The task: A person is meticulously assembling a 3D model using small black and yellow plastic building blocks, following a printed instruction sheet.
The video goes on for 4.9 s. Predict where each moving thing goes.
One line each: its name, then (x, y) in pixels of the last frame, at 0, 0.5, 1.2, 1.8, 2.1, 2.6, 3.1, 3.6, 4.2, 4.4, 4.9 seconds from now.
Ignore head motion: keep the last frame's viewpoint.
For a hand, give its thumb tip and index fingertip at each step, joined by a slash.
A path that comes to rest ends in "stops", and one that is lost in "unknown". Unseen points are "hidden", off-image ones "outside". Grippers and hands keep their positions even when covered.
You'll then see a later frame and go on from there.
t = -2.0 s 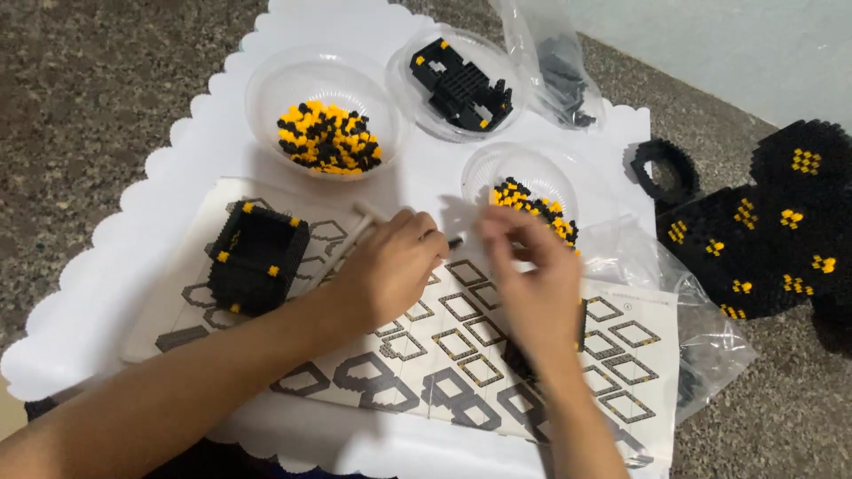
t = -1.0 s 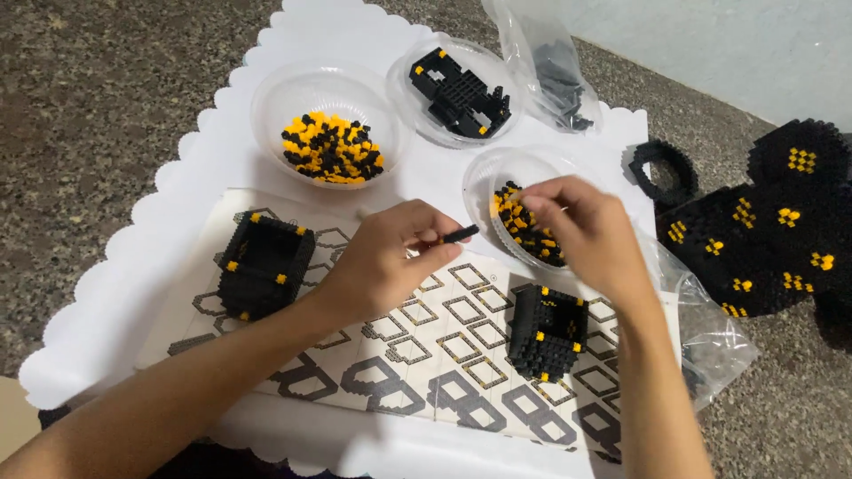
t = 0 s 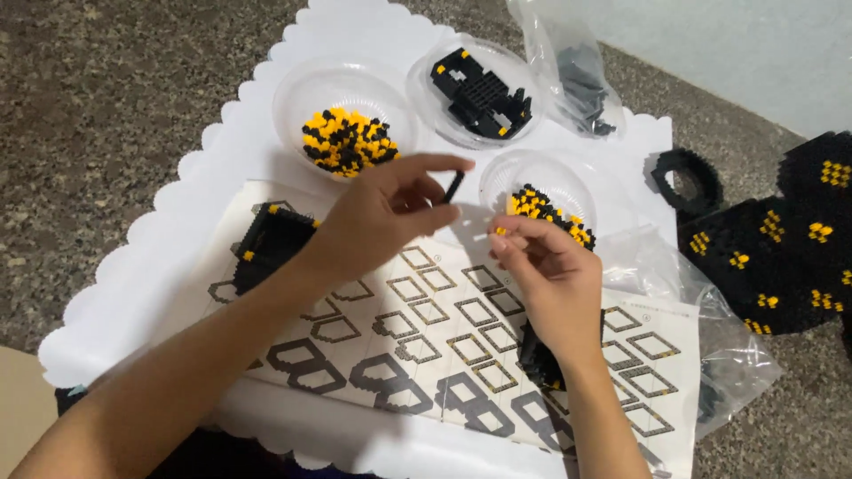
thin black block strip with yellow tips: (453, 188) (456, 215) (417, 215) (443, 242) (444, 241) (442, 240) (441, 240) (438, 240) (433, 261) (418, 259) (417, 266)
small white plastic hammer: (382, 217) (382, 217) (382, 217) (382, 217) (382, 217) (382, 217) (382, 217) (382, 217) (382, 217) (382, 217) (407, 214)
tiny yellow block: (501, 230) (489, 236) (484, 239) (472, 247) (471, 246) (469, 248) (468, 248) (466, 248) (445, 257) (428, 255) (432, 255)
left hand: (451, 216)/(470, 175) (454, 234)/(472, 206) (426, 222)/(445, 209) (448, 248)/(463, 223) (453, 252)/(460, 226) (452, 252)/(459, 225) (452, 252)/(457, 226) (451, 251)/(456, 225) (433, 267)/(443, 254) (424, 272)/(429, 252) (374, 244)/(382, 230)
right hand: (494, 242)/(494, 225) (496, 240)/(492, 226) (487, 248)/(484, 233) (478, 255)/(469, 239) (476, 259)/(472, 227) (473, 260)/(475, 222) (475, 263)/(476, 221) (474, 264)/(475, 222) (463, 272)/(451, 232) (459, 274)/(449, 232) (410, 320)/(404, 298)

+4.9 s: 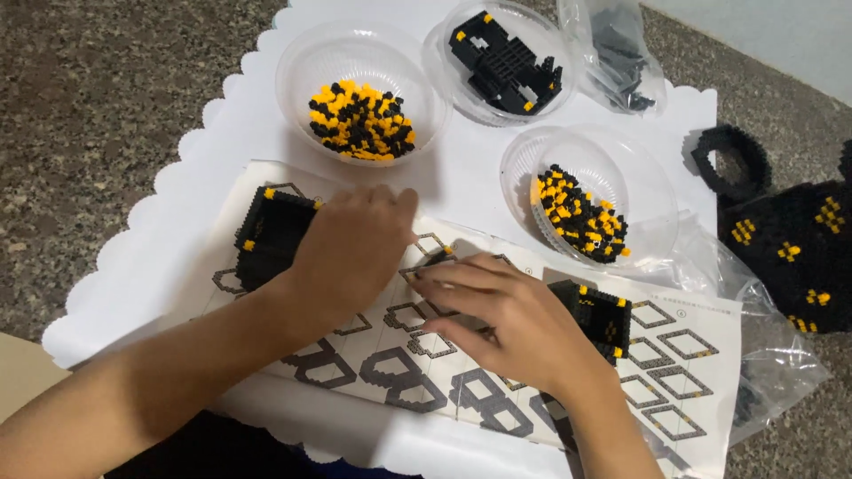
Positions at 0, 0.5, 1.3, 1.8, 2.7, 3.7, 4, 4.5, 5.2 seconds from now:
thin black block strip with yellow tips: (433, 261) (429, 265) (436, 271) (436, 275) (442, 276) (443, 281) (446, 273) (449, 280) (448, 272)
small white plastic hammer: (422, 201) (452, 202) (456, 228) (449, 244) (457, 246) (474, 244) (462, 243) (461, 258) (452, 245)
left hand: (386, 232)/(394, 218) (434, 205)/(455, 193) (447, 236)/(448, 235) (444, 245)/(446, 247) (444, 242)/(431, 252) (455, 246)/(464, 250) (447, 243)/(450, 248) (436, 259)/(453, 253) (444, 242)/(436, 251)
right hand: (424, 319)/(417, 295) (423, 327)/(422, 301) (436, 324)/(434, 311) (434, 324)/(434, 313) (435, 315)/(445, 311) (452, 303)/(445, 301) (470, 302)/(472, 294) (474, 300)/(486, 303) (475, 302)/(488, 309)

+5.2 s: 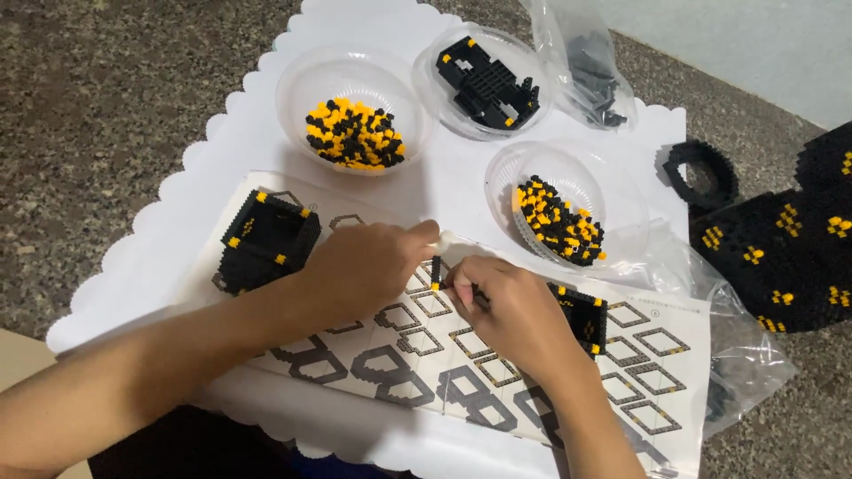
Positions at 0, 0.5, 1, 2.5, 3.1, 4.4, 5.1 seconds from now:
thin black block strip with yellow tips: (435, 270) (437, 261) (446, 250) (432, 234) (424, 218) (418, 222) (437, 252)
small white plastic hammer: (438, 243) (418, 211) (399, 192) stops
tiny yellow block: hidden (438, 241) (455, 226) (439, 206) (428, 187) (424, 195) (442, 223)
left hand: (431, 241)/(424, 252) (378, 243)/(410, 198) (443, 240)/(453, 220) (431, 221)/(437, 214) (425, 204)/(426, 197) (422, 206)/(428, 188) (437, 239)/(447, 221)
right hand: (460, 299)/(472, 304) (457, 292)/(468, 303) (455, 288)/(469, 307) (569, 229)/(578, 225) (557, 239)/(560, 227) (569, 211)/(569, 202) (492, 248)/(484, 236)

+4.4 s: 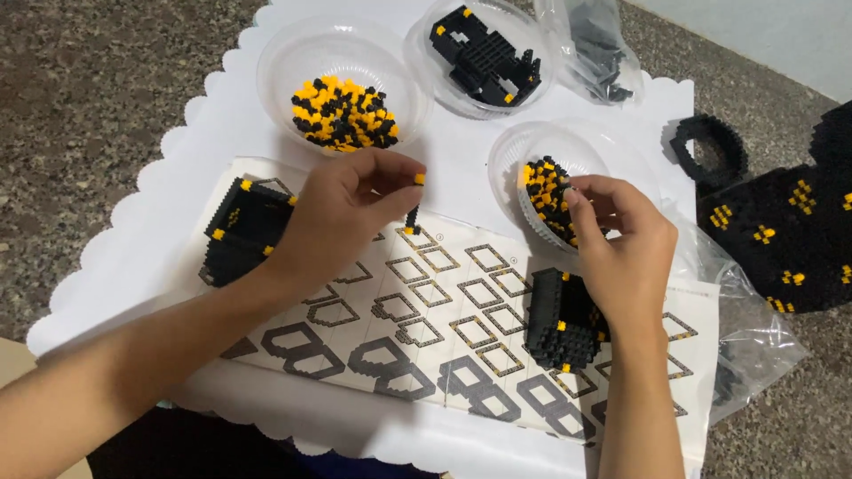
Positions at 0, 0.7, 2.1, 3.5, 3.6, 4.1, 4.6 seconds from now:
thin black block strip with yellow tips: (414, 209) (436, 240) (442, 257) stops
tiny yellow block: (419, 180) (439, 209) (451, 228) stops
tiny black block: hidden (477, 228) (462, 231) stops
left hand: (418, 191)/(424, 171) (434, 227)/(445, 207) (443, 240)/(450, 222) stops
right hand: (575, 193)/(575, 183) (494, 235)/(485, 222) (475, 240)/(480, 214) stops

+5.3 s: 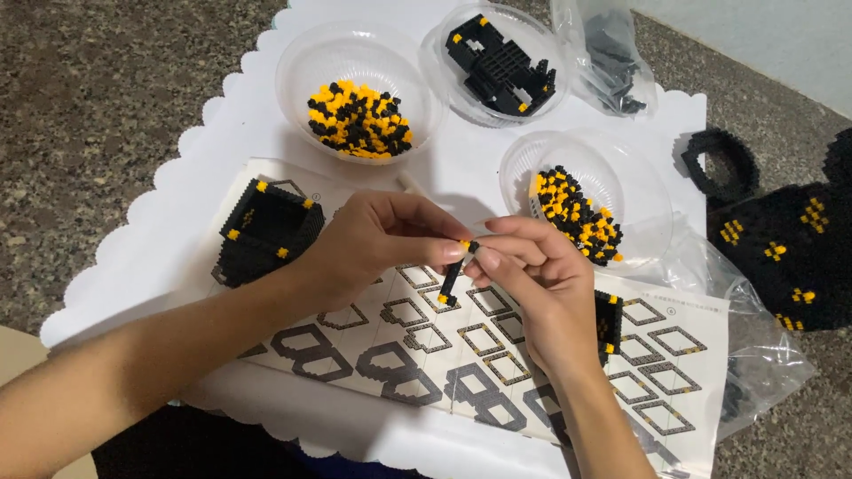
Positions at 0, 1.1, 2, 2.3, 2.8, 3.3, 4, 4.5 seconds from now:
small white plastic hammer: (409, 184) (416, 194) (466, 250) (472, 240) (463, 245) (457, 250) (462, 246) (464, 237)
tiny yellow block: (465, 245) (448, 264) (451, 258) (452, 256) (444, 261) hidden hidden (450, 249)
tiny black block: (474, 247) (457, 265) hidden hidden hidden hidden hidden hidden
left hand: (458, 253)/(462, 236) (377, 228)/(404, 195) (448, 243)/(445, 258) (443, 238)/(441, 256) (437, 243)/(448, 241) (435, 242)/(442, 238) (439, 246)/(442, 252) (441, 240)/(431, 254)
right hand: (486, 256)/(492, 226) (454, 298)/(465, 239) (438, 302)/(474, 228) (435, 306)/(475, 226) (435, 306)/(476, 224) (429, 302)/(470, 222) (425, 308)/(472, 215) (424, 299)/(475, 214)

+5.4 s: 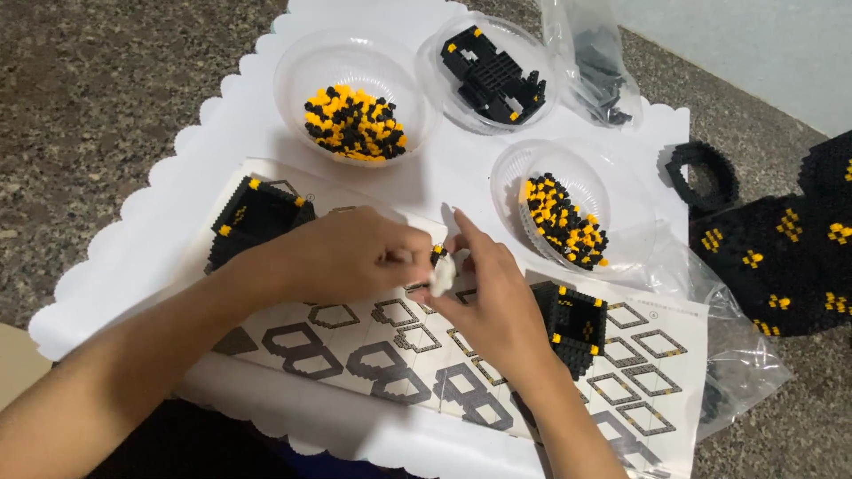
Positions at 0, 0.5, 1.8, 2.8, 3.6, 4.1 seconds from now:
thin black block strip with yellow tips: (435, 258) (435, 264) (434, 266) (432, 271) (455, 273) (455, 262)
small white plastic hammer: (439, 275) (427, 281) (455, 231) (446, 214) (432, 261) (408, 201)
left hand: (425, 263)/(405, 282) (416, 270)/(406, 277) (435, 231)/(434, 243) (432, 218)/(437, 231) (424, 263)/(423, 275) (383, 221)/(387, 211)
right hand: (417, 297)/(463, 216) (419, 306)/(465, 217) (421, 304)/(471, 217) (422, 318)/(459, 219) (429, 313)/(455, 223) (451, 277)/(462, 221)

